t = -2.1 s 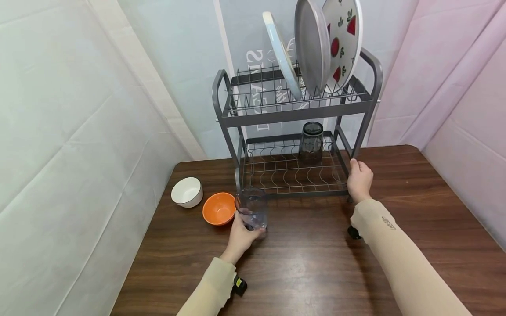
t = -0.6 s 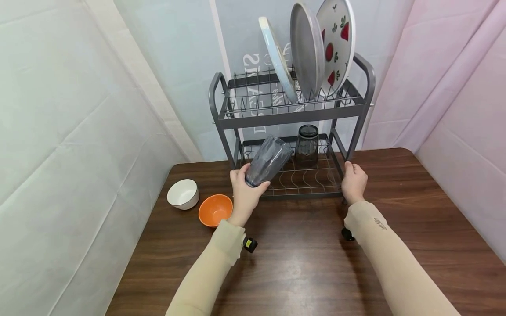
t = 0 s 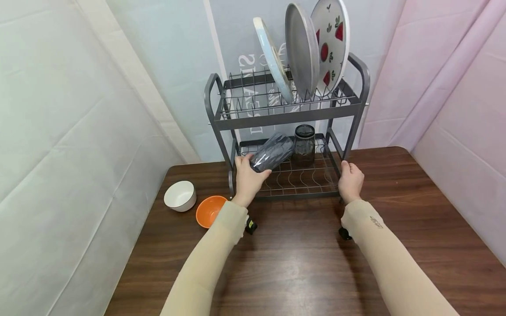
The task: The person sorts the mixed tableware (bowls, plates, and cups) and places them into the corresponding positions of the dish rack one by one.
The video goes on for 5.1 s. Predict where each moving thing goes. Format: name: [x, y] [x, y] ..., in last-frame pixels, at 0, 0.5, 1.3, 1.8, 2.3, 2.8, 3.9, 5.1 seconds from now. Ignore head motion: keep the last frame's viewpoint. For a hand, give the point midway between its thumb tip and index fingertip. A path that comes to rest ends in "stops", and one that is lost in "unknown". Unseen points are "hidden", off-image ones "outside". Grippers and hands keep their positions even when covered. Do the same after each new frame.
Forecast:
translucent blue drinking glass: [272, 154] [272, 151] [275, 153] [276, 155] [278, 151] stops
left hand: [265, 161] [266, 154] [269, 148] [273, 144] [280, 138] [281, 136] [284, 135] [287, 148]

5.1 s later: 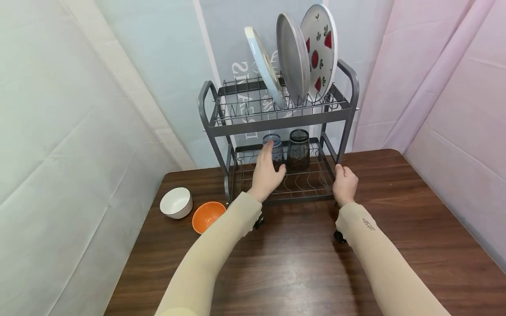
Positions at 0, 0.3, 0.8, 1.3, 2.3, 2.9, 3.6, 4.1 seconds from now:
orange bowl: [209, 217] [209, 217] [209, 217] [209, 217] [209, 217] [208, 219] [215, 222] [234, 229]
left hand: [282, 152] [283, 165] [265, 186] [232, 192] [191, 226] [199, 230] [204, 230] [223, 229]

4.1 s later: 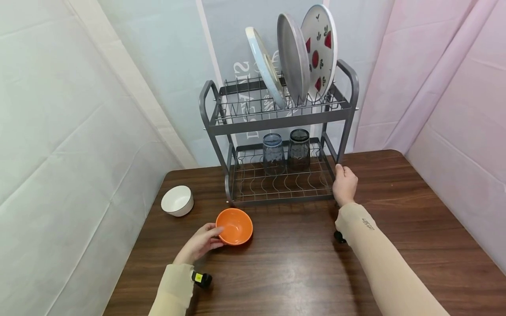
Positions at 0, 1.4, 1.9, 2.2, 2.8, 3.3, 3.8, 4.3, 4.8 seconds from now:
orange bowl: [234, 227] [291, 186] [303, 177] [307, 175] [312, 172] stops
left hand: [224, 228] [283, 186] [300, 175] [307, 173] [316, 169] [320, 169] [320, 169] [318, 171] [307, 178]

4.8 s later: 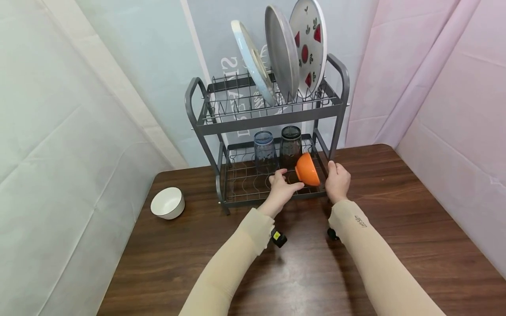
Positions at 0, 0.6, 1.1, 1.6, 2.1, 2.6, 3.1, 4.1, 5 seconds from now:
white bowl: [168, 203] [168, 203] [168, 203] [168, 203] [167, 203] [167, 202] [168, 202] [183, 199] [243, 189]
left hand: [299, 177] [273, 192] [221, 214] [178, 220] [163, 216] [161, 214] [163, 215] [173, 211] [230, 188]

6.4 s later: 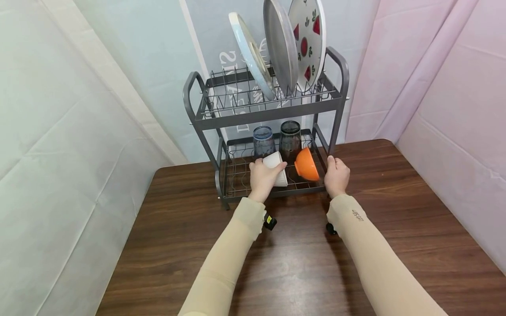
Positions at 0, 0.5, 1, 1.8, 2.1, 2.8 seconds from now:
white bowl: [275, 169] [279, 167] [284, 165] stops
left hand: [278, 161] [282, 160] [287, 159] [290, 158] [290, 159] [287, 167]

